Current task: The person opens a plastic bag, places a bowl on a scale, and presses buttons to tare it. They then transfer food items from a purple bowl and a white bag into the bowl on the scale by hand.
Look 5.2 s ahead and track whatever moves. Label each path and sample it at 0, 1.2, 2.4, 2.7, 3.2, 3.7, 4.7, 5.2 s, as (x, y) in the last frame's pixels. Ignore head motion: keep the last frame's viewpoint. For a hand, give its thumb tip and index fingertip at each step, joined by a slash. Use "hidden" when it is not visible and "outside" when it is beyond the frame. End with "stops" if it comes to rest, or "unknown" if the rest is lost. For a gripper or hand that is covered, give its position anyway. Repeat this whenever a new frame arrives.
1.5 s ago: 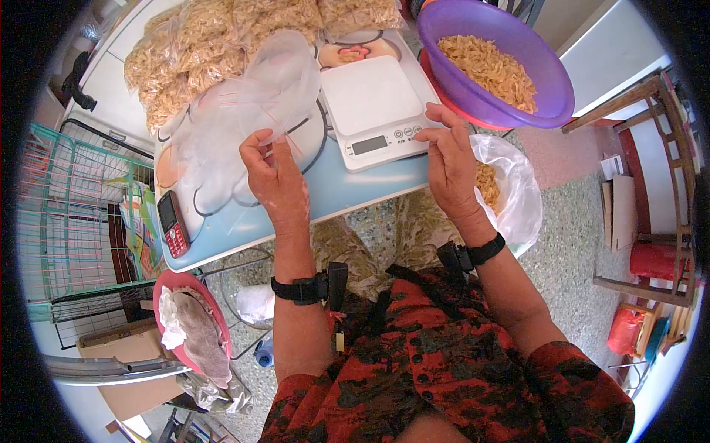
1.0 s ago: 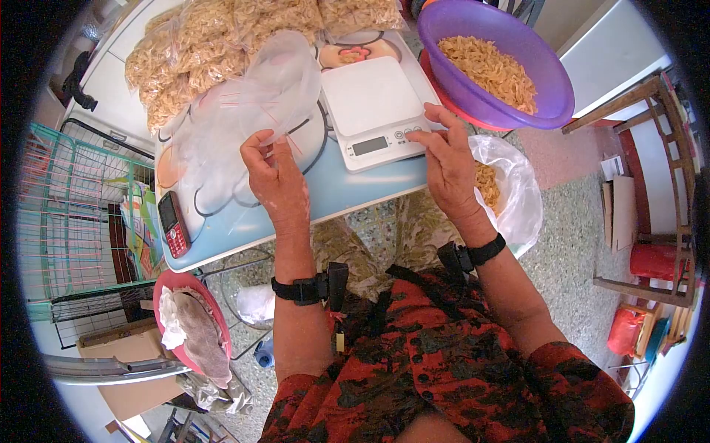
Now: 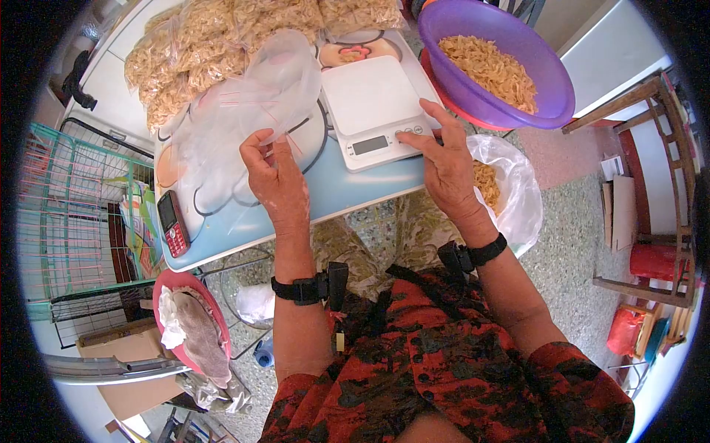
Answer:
clear plastic bowl: (282, 79) (280, 78) (323, 63) (344, 67) (358, 63) (365, 77) stops
left hand: (280, 135)/(267, 132) (278, 135)/(266, 134) (313, 124)/(297, 113) (330, 117)/(315, 103) (341, 114)/(328, 98) (329, 118)/(309, 96) (296, 144)/(299, 136) (297, 142)/(297, 135)
right hand: (428, 147)/(403, 137) (450, 130)/(447, 104) (445, 134)/(439, 107) (446, 135)/(442, 107) (445, 137)/(440, 108) (446, 136)/(440, 107) (447, 138)/(440, 134) (443, 139)/(431, 129)

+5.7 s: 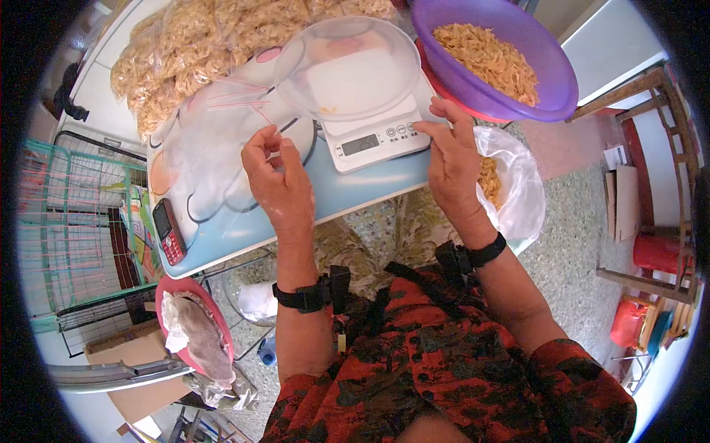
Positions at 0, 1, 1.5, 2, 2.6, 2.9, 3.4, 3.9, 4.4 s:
right hand: (434, 142)/(419, 126) (438, 138)/(429, 111) (441, 133)/(430, 113) (502, 172)/(493, 169) (469, 222)/(468, 212) (480, 184)/(484, 171) (479, 192)/(476, 190) (474, 199)/(469, 197) (480, 187)/(481, 173)

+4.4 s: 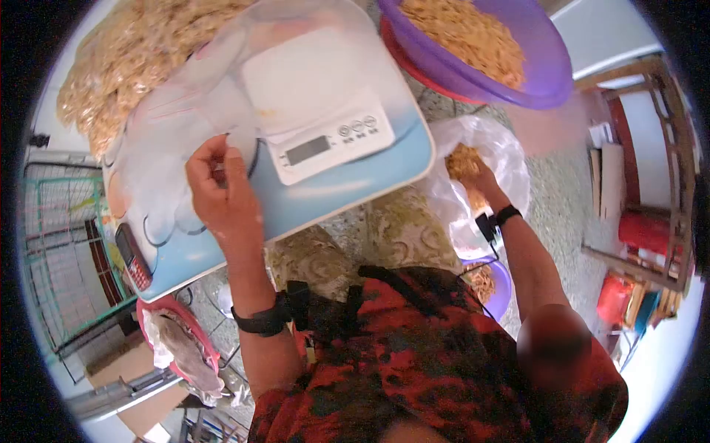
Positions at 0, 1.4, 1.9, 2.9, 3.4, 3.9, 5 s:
large handful of dried yellow strips: (463, 164) (489, 182) (505, 182) (574, 148) outside (265, 17) (259, 63)
left hand: (231, 148)/(220, 140) (230, 151)/(222, 142) (228, 152)/(220, 141) (225, 156)/(219, 144) (221, 159)/(214, 147) stops
right hand: (458, 171)/(458, 155) (495, 173)/(485, 163) (521, 175)/(508, 164) (611, 143)/(578, 116) unknown

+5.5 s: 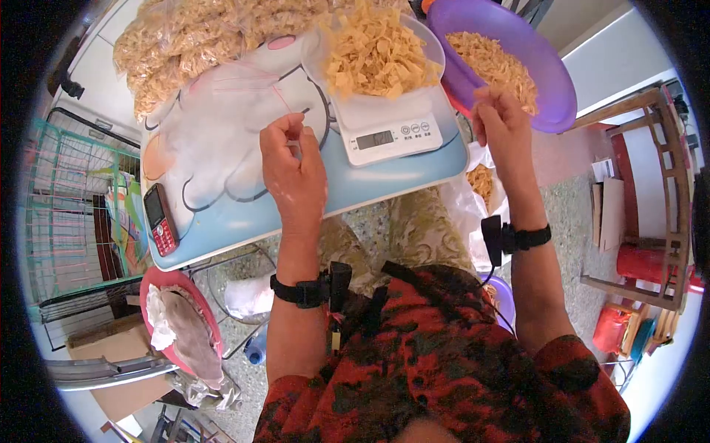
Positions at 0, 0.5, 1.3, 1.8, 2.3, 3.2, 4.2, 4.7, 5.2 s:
right hand: (481, 105)/(476, 99) (470, 118)/(466, 113) (451, 21)/outside (384, 40)/(374, 20) (391, 13)/(392, 6) outside outside (538, 17)/(537, 12) (445, 118)/(446, 111)

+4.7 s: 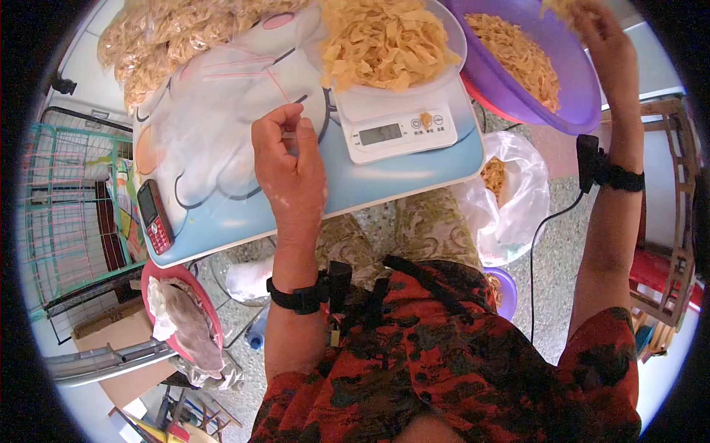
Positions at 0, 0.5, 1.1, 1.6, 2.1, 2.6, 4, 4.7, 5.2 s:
small pinch of dried yellow strips: hidden hidden hidden hidden hidden hidden hidden (419, 23) outside
right hand: (575, 10)/(574, 4) (463, 114)/(465, 106) (434, 123)/(447, 121) (552, 79)/(558, 77) (515, 50)/(515, 26) (420, 34)/(394, 2) (408, 54)/(384, 2) (414, 32)/(413, 20) outside

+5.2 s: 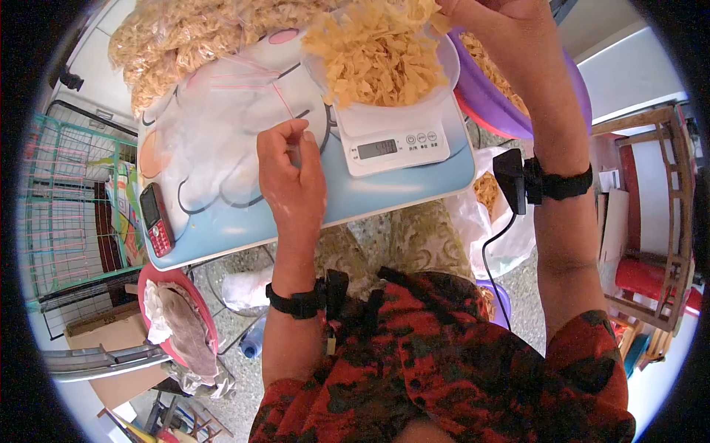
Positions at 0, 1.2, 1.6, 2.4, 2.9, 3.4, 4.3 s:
small pinch of dried yellow strips: (413, 13) (395, 24) (545, 16) hidden hidden hidden hidden
right hand: outside outside outside (512, 54)/(501, 36) outside (355, 1)/(347, 1) (313, 52)/(302, 44)

